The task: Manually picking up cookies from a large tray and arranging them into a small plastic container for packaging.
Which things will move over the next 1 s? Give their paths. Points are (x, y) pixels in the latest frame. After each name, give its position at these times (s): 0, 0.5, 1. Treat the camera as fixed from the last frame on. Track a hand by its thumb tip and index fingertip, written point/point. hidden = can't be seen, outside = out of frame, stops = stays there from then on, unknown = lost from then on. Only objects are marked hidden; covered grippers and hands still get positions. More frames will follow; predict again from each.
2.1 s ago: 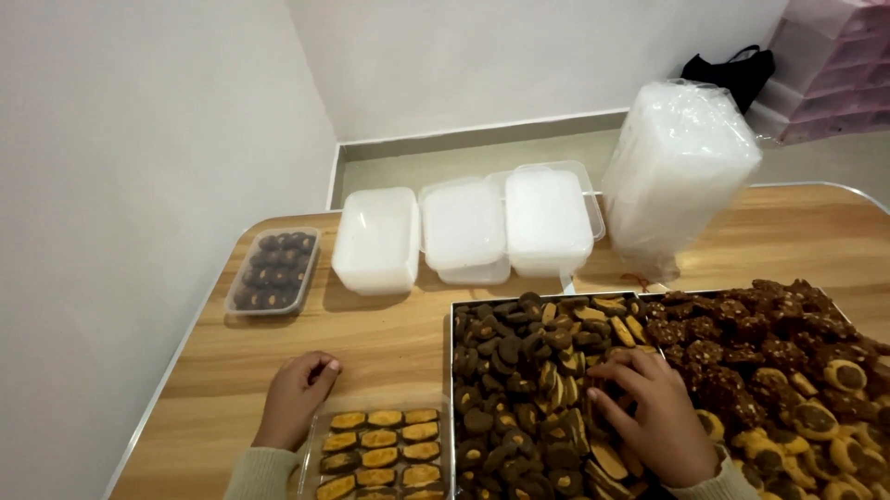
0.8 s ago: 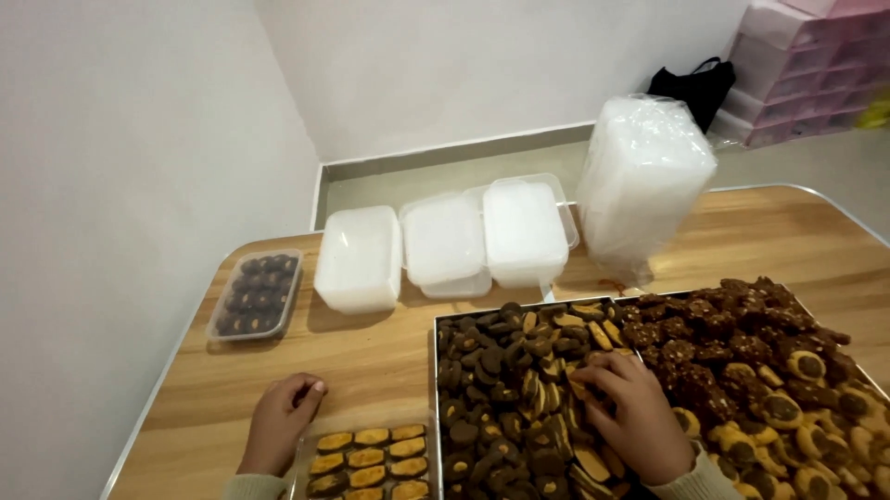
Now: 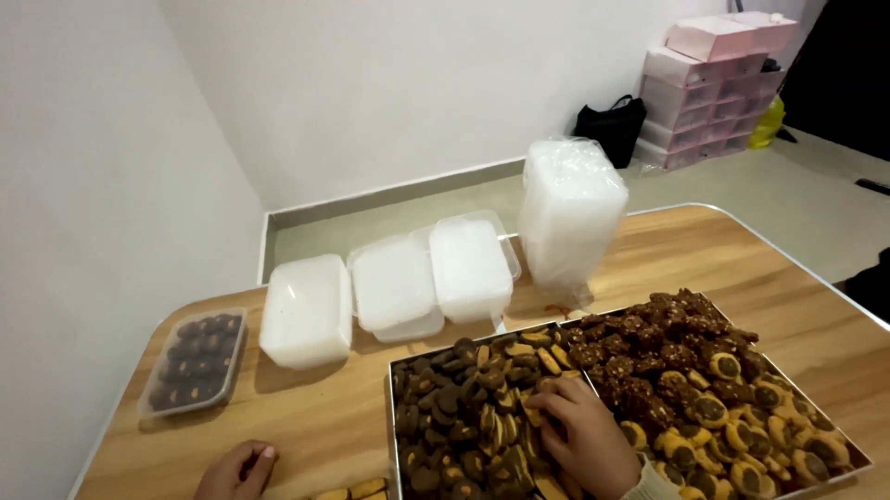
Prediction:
right hand: (540, 422)/(523, 407) (549, 412)/(529, 398) (575, 386)/(566, 369)

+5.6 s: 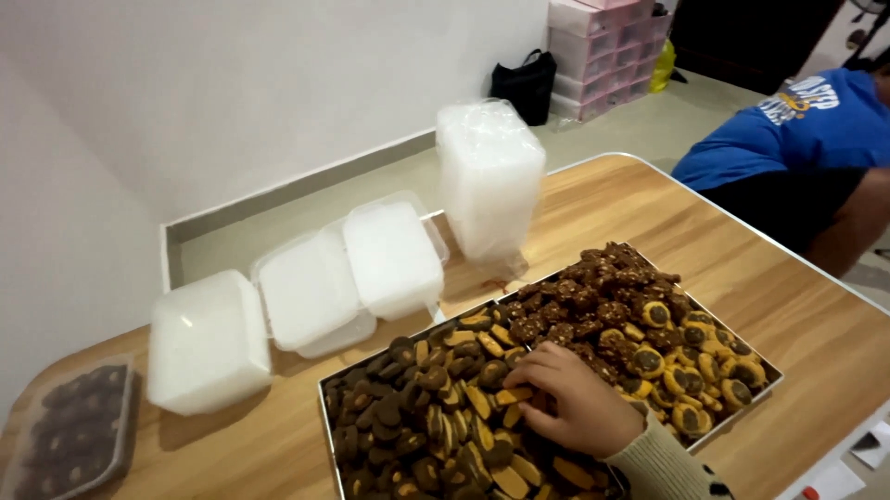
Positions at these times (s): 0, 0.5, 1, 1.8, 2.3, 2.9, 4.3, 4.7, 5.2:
oval chocolate-edged golden cookie: (515, 396) (517, 395) (527, 389) (534, 378) outside outside stops
oval chocolate-edged golden cookie: hidden hidden hidden hidden hidden (521, 414) (521, 414) (524, 411) (447, 465)
right hand: (517, 406)/(504, 388) (521, 405)/(508, 388) (531, 398)/(519, 384) (550, 390)/(535, 361) outside outside (553, 386)/(533, 374) (537, 401)/(520, 387) (549, 409)/(552, 404)

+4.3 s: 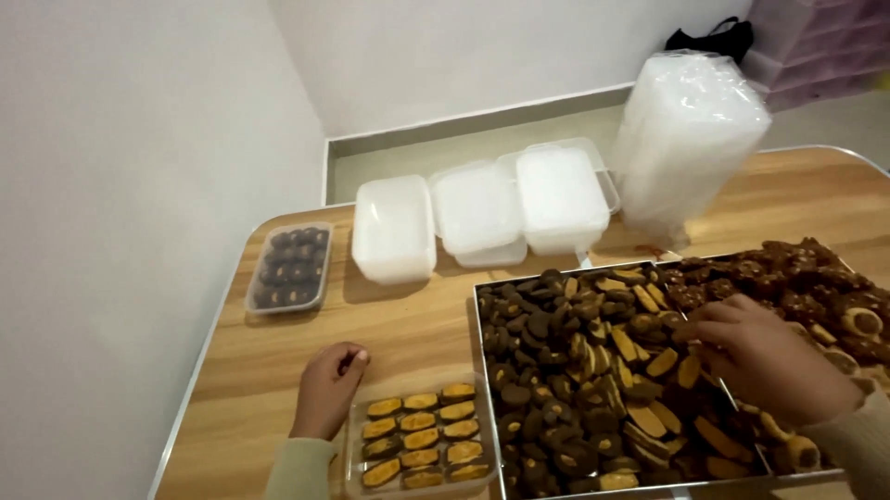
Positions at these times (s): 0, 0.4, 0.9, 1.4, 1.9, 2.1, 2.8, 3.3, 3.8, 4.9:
oval chocolate-edged golden cookie: (662, 362) (660, 365) (578, 383) (484, 404) (457, 405) stops
oval chocolate-edged golden cookie: (688, 369) (688, 369) (688, 369) (688, 369) (688, 369) (688, 369) (694, 372) (697, 373) (692, 372) (459, 420)
right hand: (696, 354)/(674, 338) (668, 365)/(651, 348) (680, 376)/(687, 371) (495, 413)/(492, 400) (466, 411)/(467, 408) (459, 404)/(467, 400) (580, 309)/(583, 301) (713, 378)/(685, 361) (699, 380)/(691, 359) (470, 428)/(472, 419)

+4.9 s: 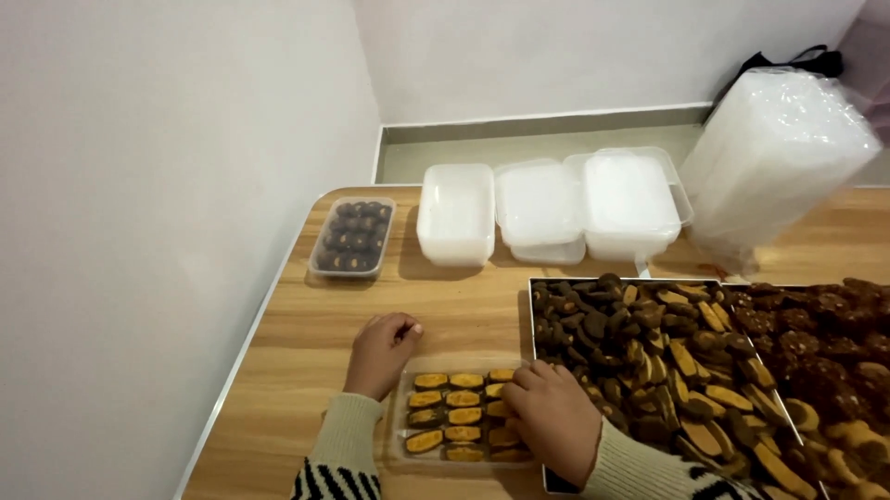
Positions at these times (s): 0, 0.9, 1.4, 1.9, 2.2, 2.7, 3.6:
oval chocolate-edged golden cookie: hidden hidden (679, 361) (631, 359) (506, 431) (495, 431) (496, 432)
right hand: (511, 418)/(513, 410) (744, 404)/(731, 389) (671, 376)/(682, 357) (633, 375)/(623, 361) (516, 433)/(523, 432) (511, 428)/(509, 430) (681, 374)/(708, 395)

